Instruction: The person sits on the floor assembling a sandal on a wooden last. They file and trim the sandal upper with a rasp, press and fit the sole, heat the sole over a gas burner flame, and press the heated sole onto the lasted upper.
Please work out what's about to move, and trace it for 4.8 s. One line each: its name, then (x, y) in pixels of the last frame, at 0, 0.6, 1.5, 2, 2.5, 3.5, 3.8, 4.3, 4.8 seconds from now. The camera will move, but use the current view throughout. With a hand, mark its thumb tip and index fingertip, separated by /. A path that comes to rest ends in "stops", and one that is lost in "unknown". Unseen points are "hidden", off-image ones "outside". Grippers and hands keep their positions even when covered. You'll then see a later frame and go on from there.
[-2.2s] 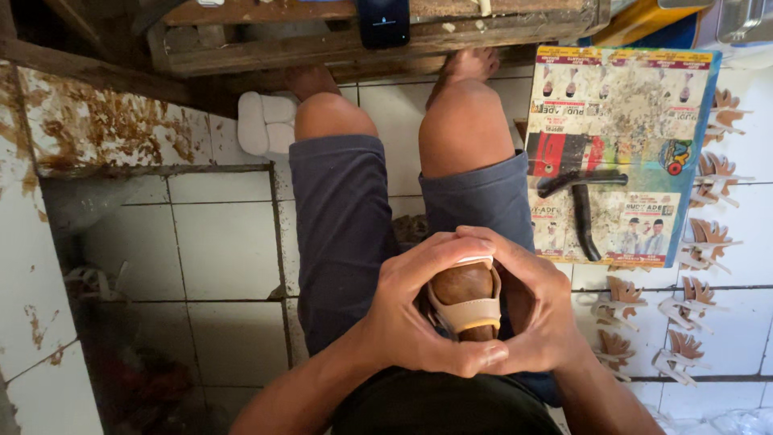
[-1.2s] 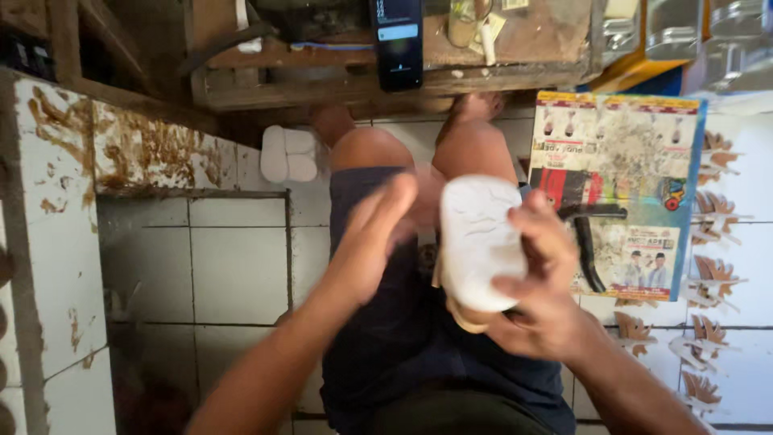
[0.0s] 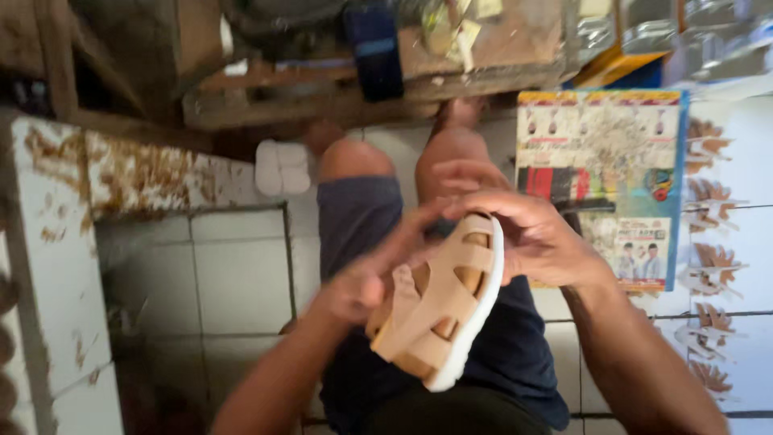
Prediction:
beige sandal with white sole on wooden last: (441, 300) (404, 246) (446, 295) (442, 301) (464, 280) (632, 224) (630, 192) (503, 194) (525, 254)
left hand: (373, 276)/(453, 204) (396, 271)/(357, 191) (444, 320)/(406, 272) (432, 298)/(389, 276) (446, 300)/(387, 209) (411, 252)/(418, 219) (434, 241)/(440, 213) (531, 199)/(526, 163) (539, 294)/(554, 205)
right hand: (484, 272)/(454, 203) (457, 267)/(428, 219) (477, 367)/(463, 261) (473, 368)/(450, 264) (496, 342)/(486, 253) (644, 238)/(694, 237) (660, 216)/(628, 199) (531, 206)/(516, 203) (557, 245)/(535, 185)

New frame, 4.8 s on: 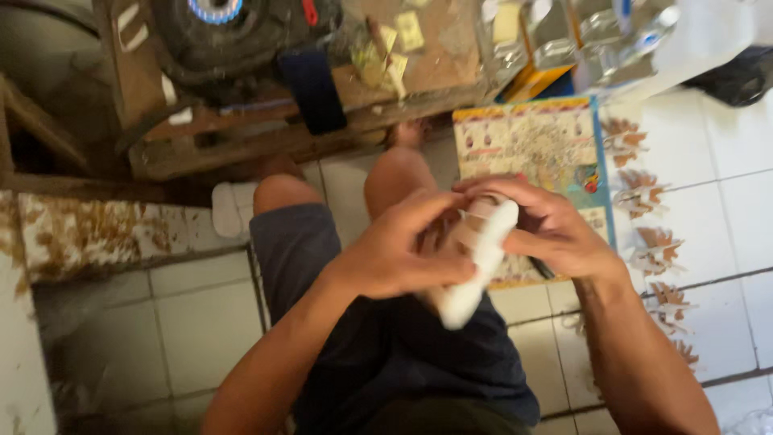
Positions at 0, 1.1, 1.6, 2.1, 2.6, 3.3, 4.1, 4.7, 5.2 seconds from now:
beige sandal with white sole on wooden last: (471, 256) (257, 283) outside outside outside outside hidden hidden hidden
soleless beige sandal upper on wooden last: hidden hidden hidden hidden outside (290, 249) (299, 106) (332, 73) (329, 80)
left hand: (475, 288)/(478, 205) (227, 323)/(213, 241) outside outside outside outside (216, 218)/(211, 204) (242, 208)/(198, 219) (235, 208)/(230, 201)
right hand: (484, 240)/(459, 190) (391, 254)/(365, 231) (426, 163)/(409, 153) (439, 170)/(421, 162) (407, 185)/(392, 174) (309, 240)/(267, 246) (310, 52)/(266, 83) (359, 25)/(304, 42) (355, 33)/(307, 39)

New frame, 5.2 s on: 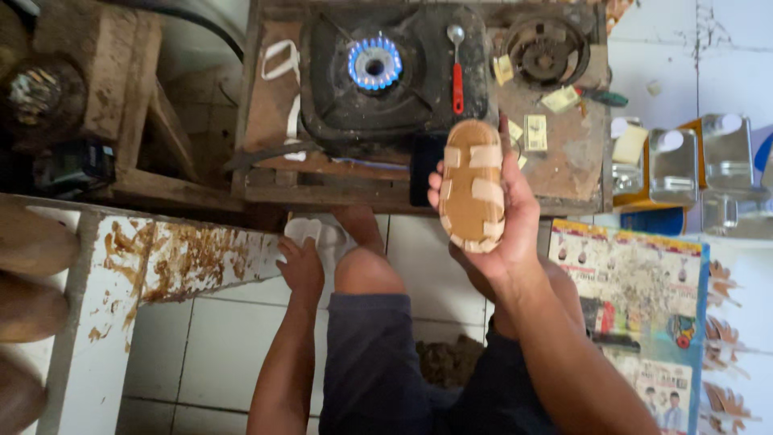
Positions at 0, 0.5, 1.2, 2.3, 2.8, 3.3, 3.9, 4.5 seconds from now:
soleless beige sandal upper on wooden last: (472, 185) (466, 181) (456, 178) (471, 167) (367, 21) (357, 28) (331, 11) (392, 77)
white rubber sole: (300, 234) (292, 236) (366, 31) (351, 52) (272, 83) (282, 81) (273, 97) (295, 93)
left hand: (309, 242)/(306, 234) (303, 236)/(298, 254) (375, 53)/outside (363, 81)/(322, 40) (255, 66)/(265, 54) (251, 66)/(259, 47) (222, 85)/(245, 67) (243, 82)/(268, 55)
right hand: (519, 154)/(463, 141) (506, 151)/(457, 147) (489, 147)/(447, 141) (503, 132)/(470, 123) (358, 5)/outside (340, 23)/(371, 16) outside (373, 60)/(407, 56)

